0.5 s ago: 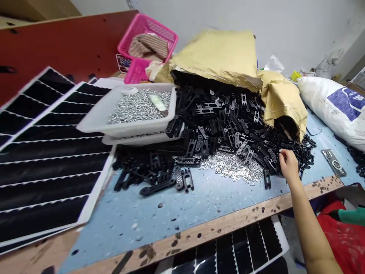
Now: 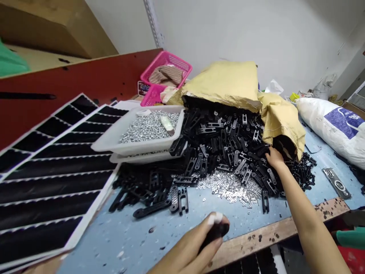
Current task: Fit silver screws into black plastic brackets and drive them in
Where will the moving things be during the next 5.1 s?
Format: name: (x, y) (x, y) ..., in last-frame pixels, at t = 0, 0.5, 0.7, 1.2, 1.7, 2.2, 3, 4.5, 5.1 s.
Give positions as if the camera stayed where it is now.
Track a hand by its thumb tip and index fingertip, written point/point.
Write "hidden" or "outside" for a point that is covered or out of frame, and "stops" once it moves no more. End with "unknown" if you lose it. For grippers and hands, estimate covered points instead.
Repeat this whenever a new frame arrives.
black plastic bracket: hidden (235, 195) (228, 197) (221, 215) (227, 227) (188, 245) (213, 235) (209, 233) (209, 233)
black plastic bracket: hidden hidden hidden hidden hidden hidden hidden (225, 186) (205, 200)
small black ring-ended link: hidden hidden (270, 158) (240, 213) (235, 217) (206, 231) (224, 235) (225, 230) (225, 230)
small black ring-ended link: hidden hidden hidden hidden hidden hidden hidden (258, 169) (221, 194)
right hand: (266, 153)/(267, 150) (278, 150)/(273, 148) (270, 158)/(268, 155) (239, 203)/(239, 202) (236, 208)/(233, 207) (211, 209)/(206, 208) (230, 238)/(224, 235) (259, 172)/(260, 167) (238, 205)/(237, 205)

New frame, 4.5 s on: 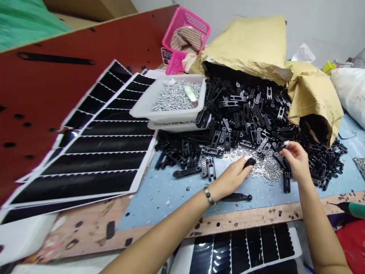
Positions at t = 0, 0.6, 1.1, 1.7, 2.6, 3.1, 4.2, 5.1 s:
black plastic bracket: (249, 163) (228, 173) (233, 174) (237, 185) (232, 195) stops
black plastic bracket: hidden hidden hidden hidden (268, 152) (246, 160) (240, 168) (238, 171)
small black ring-ended link: (282, 148) (240, 169) (247, 170) (245, 187) (243, 196) stops
small black ring-ended link: hidden hidden hidden hidden hidden (290, 136) (255, 163) (249, 168)
left hand: (252, 166)/(249, 171) (240, 171)/(235, 176) (246, 172)/(244, 175) (241, 181)/(247, 182) (249, 167)/(251, 167) (252, 162)/(248, 165) (245, 172)/(244, 172) (243, 172)/(242, 173)
right hand: (281, 150)/(282, 145) (257, 177)/(256, 177) (252, 184)/(253, 184) (252, 188)/(248, 185) (264, 163)/(264, 155) (291, 136)/(290, 136) (253, 165)/(255, 161) (252, 185)/(255, 182)

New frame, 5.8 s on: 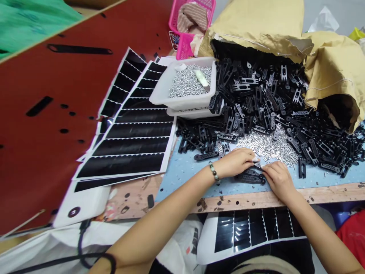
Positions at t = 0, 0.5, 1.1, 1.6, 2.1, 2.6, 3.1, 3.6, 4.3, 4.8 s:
black plastic bracket: (255, 166) (252, 169) (251, 170) (249, 173) stops
black plastic bracket: hidden hidden hidden (281, 133) (263, 140) (260, 138) (257, 138) (259, 147) (260, 154) (251, 158)
small black ring-ended link: hidden hidden hidden hidden hidden hidden (303, 115) (265, 139) (265, 148) (261, 157)
left hand: (255, 164)/(259, 165) (250, 165)/(257, 167) (250, 166)/(256, 168) (263, 148)/(265, 145) (266, 140)/(263, 146) (264, 139)/(262, 146) (261, 142)/(259, 144) (266, 152)/(265, 148) (264, 160)/(259, 161) (253, 160)/(250, 160)
right hand: (265, 172)/(262, 170) (264, 176)/(258, 172) (264, 179)/(259, 176) (277, 141)/(278, 133) (302, 124)/(302, 121) (301, 123)/(301, 118) (302, 121)/(299, 118) (266, 139)/(262, 138) (261, 142)/(259, 140) (271, 168)/(272, 170)

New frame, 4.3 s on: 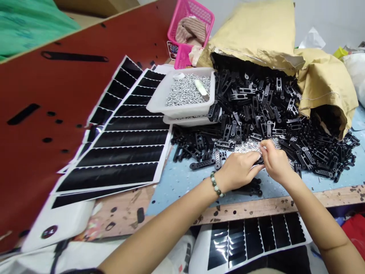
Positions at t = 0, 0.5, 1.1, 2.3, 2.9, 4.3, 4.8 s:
black plastic bracket: (259, 161) (249, 165) (257, 163) (257, 169) (250, 176) (248, 180) (248, 180)
black plastic bracket: hidden hidden hidden hidden (270, 130) (258, 152) (255, 158)
small black ring-ended link: (263, 155) (258, 164) (266, 166) (263, 172) (259, 180) stops
small black ring-ended link: hidden hidden hidden hidden hidden (267, 151) (263, 158)
left hand: (262, 166)/(257, 168) (251, 167)/(248, 168) (259, 166)/(258, 168) (256, 167)/(257, 169) (247, 174)/(250, 175) (266, 156)/(261, 156) (262, 162)/(254, 162)
right hand: (259, 149)/(257, 147) (269, 175)/(269, 176) (266, 168)/(262, 166) (264, 175)/(263, 174) (268, 140)/(272, 132) (267, 153)/(265, 151) (264, 160)/(263, 160)

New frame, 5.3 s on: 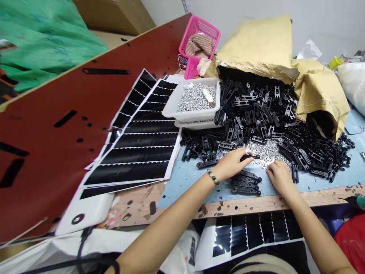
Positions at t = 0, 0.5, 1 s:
right hand: (267, 169)/(268, 171) (259, 170)/(258, 172) (264, 170)/(260, 168)

